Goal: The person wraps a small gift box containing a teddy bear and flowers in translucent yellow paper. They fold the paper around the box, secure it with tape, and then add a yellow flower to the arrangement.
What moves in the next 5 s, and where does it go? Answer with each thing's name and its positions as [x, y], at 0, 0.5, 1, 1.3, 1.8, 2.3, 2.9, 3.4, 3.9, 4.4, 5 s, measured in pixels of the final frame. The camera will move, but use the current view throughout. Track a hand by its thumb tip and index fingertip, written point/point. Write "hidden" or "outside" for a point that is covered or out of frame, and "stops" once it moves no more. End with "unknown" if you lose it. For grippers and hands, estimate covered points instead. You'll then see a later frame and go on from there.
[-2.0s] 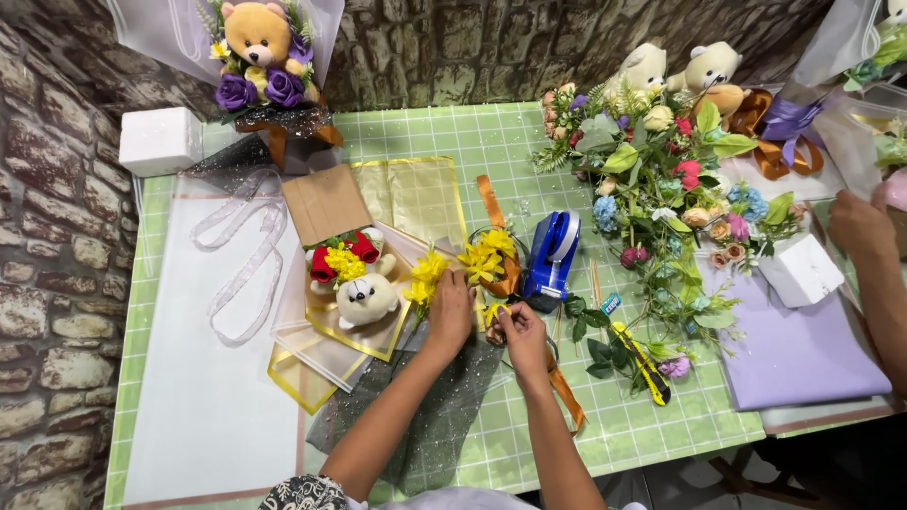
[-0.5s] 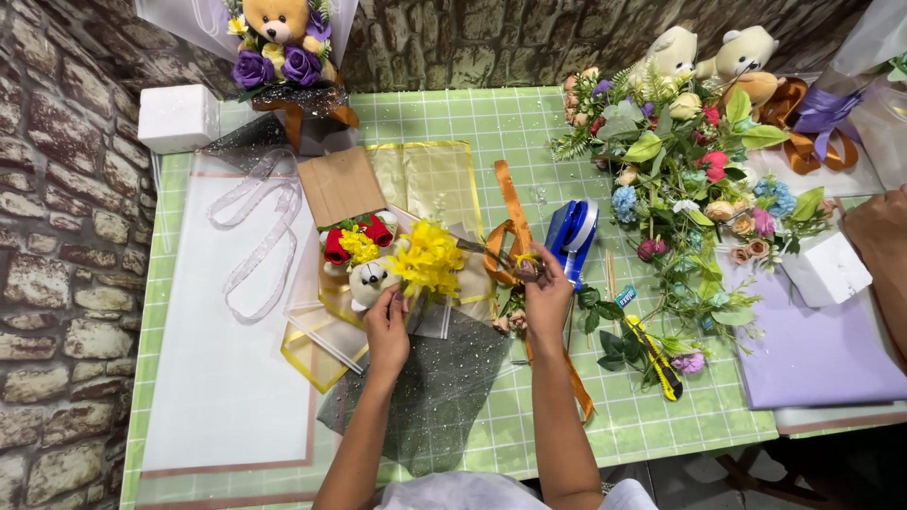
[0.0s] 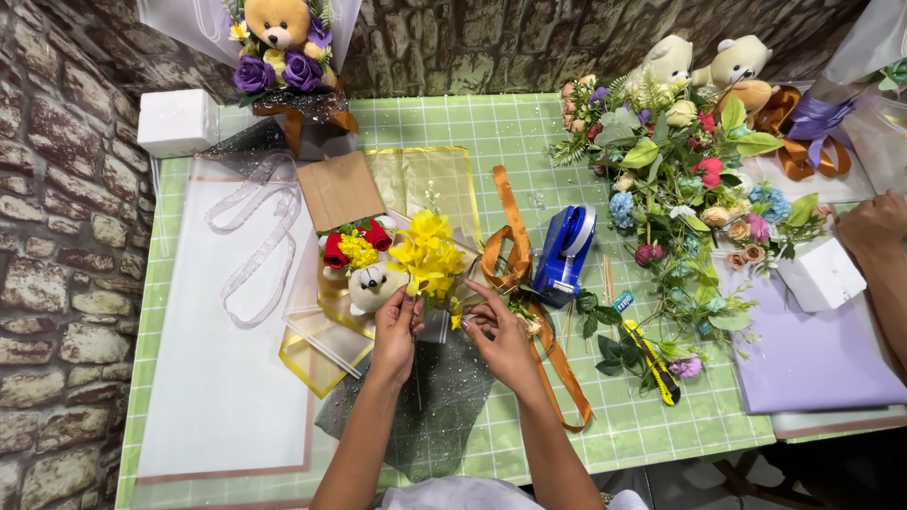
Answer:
yellow artificial flower sprig: [429, 244] [444, 255] [436, 256] [432, 263] [435, 265] [434, 263] [437, 265] stops
small loose yellow blossom: [458, 322] [495, 291] [511, 300] [521, 305] [462, 277] hidden hidden hidden hidden hidden hidden
left hand: [409, 296]/[422, 284] [412, 306]/[425, 290] [418, 298]/[427, 302] [404, 298]/[423, 304] [439, 277]/[441, 284] [437, 274]/[438, 291] [429, 281]/[443, 279] [434, 283]/[442, 275] [435, 279]/[448, 292] stops
right hand: [465, 323]/[469, 280] [509, 292]/[517, 263] [504, 314]/[500, 297] [502, 299]/[512, 268] [471, 292]/[478, 257] [452, 267]/[463, 255] [443, 280]/[449, 270] [454, 273]/[461, 263] [454, 269]/[458, 264] [449, 270]/[451, 267] [450, 271]/[451, 269]

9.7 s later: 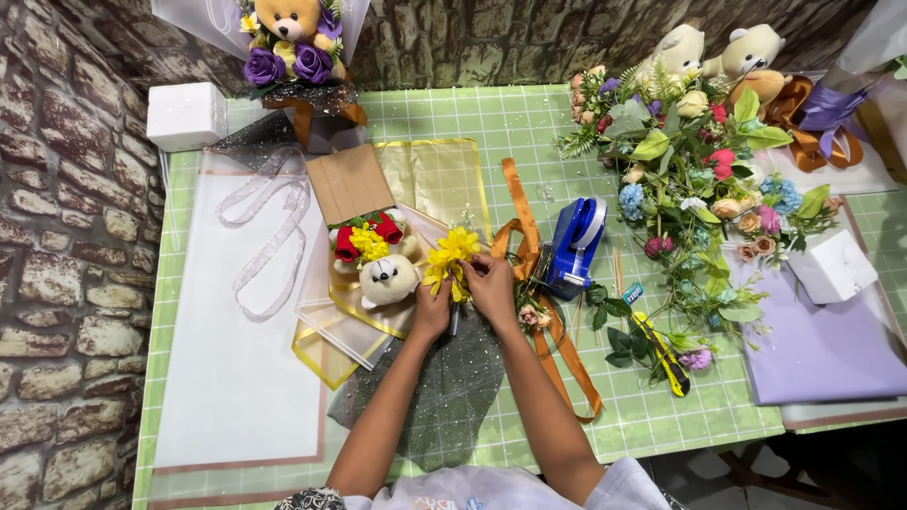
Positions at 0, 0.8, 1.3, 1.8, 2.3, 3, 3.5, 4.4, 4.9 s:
yellow artificial flower sprig: [455, 251] [457, 238] [464, 239] [450, 230] [480, 232] [445, 263] [451, 346] [428, 358] [421, 359]
yellow artificial flower sprig: hidden [447, 260] [462, 258] [450, 258] [428, 256] stops
left hand: [443, 270]/[454, 276] [443, 283]/[454, 273] [449, 279]/[456, 257] [443, 277]/[446, 257] [363, 217]/[356, 199] [405, 212]/[380, 165] [401, 212]/[377, 168] [395, 212]/[371, 167] [393, 212]/[369, 165]
right hand: [462, 259]/[460, 272] [464, 285]/[465, 284] [459, 290]/[461, 287] [469, 281]/[469, 277] [468, 264]/[454, 249] [448, 234]/[437, 228] [432, 290]/[430, 264] [413, 300]/[411, 281] [411, 299]/[407, 280]

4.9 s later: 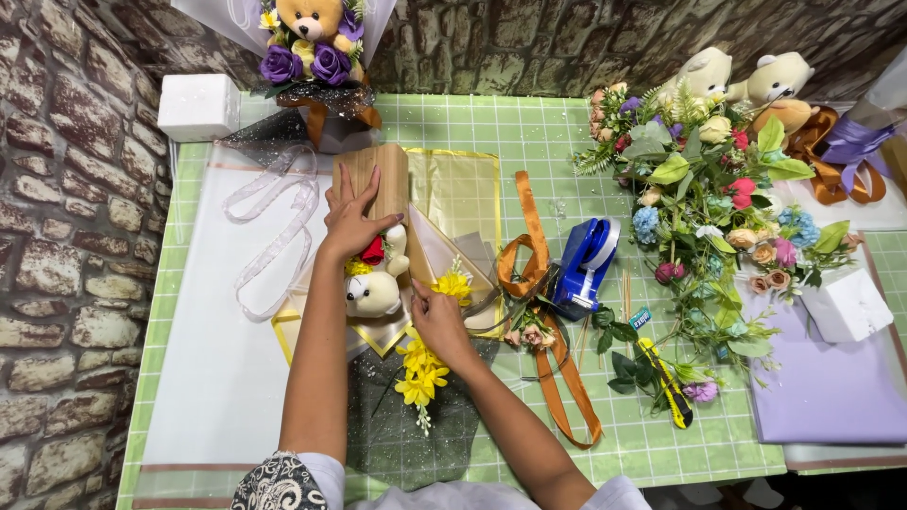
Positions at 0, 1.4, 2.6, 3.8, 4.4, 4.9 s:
yellow artificial flower sprig: [419, 371] [441, 352] [423, 348] [408, 322] [420, 313] [426, 295]
left hand: [401, 219]/[380, 170] [409, 218]/[387, 171] [412, 222]/[394, 178] stops
right hand: [413, 310]/[411, 289] [410, 270]/[409, 266] [415, 258]/[409, 264] [413, 269]/[410, 269] [419, 270]/[417, 267] [423, 240]/[414, 242]

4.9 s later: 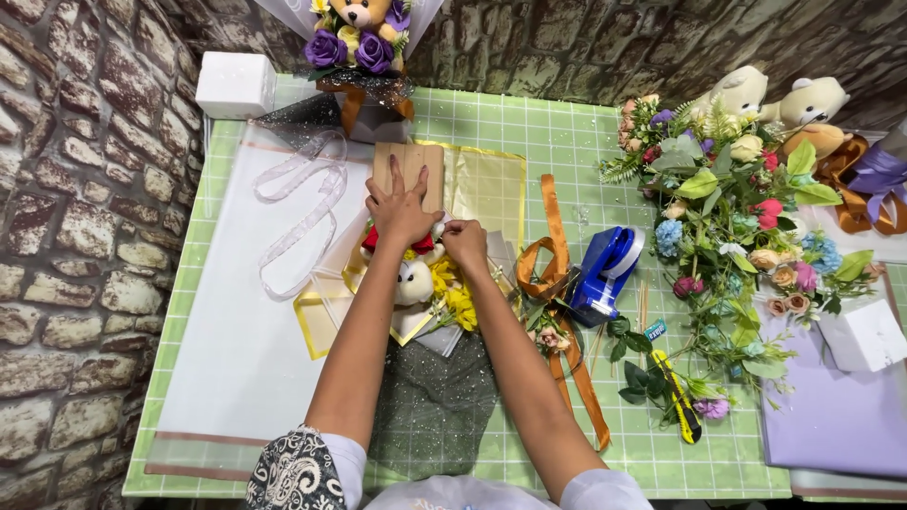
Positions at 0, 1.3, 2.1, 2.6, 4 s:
yellow artificial flower sprig: [463, 309] [480, 303] [494, 281] [417, 269] [298, 289]
teddy bear bouquet box with red roses: [407, 235] [416, 227] [429, 237] [429, 237] [437, 234]
left hand: [443, 214]/[425, 173] [403, 248]/[386, 223] [384, 288]/[378, 276] [416, 307]/[430, 298] [344, 256]/[347, 252]
right hand: [446, 235]/[437, 236] [503, 301]/[491, 293] [514, 279]/[501, 280] [418, 281]/[398, 284] [439, 255]/[434, 228]

